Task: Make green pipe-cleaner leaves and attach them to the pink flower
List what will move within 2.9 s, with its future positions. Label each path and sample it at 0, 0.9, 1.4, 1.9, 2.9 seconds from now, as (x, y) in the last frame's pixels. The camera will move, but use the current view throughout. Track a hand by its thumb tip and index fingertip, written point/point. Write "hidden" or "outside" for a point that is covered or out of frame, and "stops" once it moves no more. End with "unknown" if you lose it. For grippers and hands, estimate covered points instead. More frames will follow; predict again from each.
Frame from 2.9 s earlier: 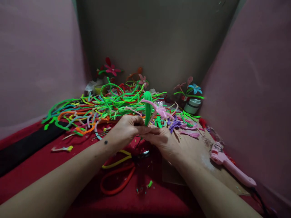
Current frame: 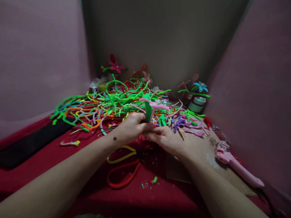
left hand: (154, 127)/(151, 130) (158, 127)/(153, 124) (157, 126)/(150, 131) (156, 125)/(158, 121) (158, 126)/(153, 124)
right hand: (146, 135)/(145, 142) (151, 132)/(146, 134) (153, 133)/(144, 139) (152, 136)/(147, 138) (150, 133)/(144, 136)

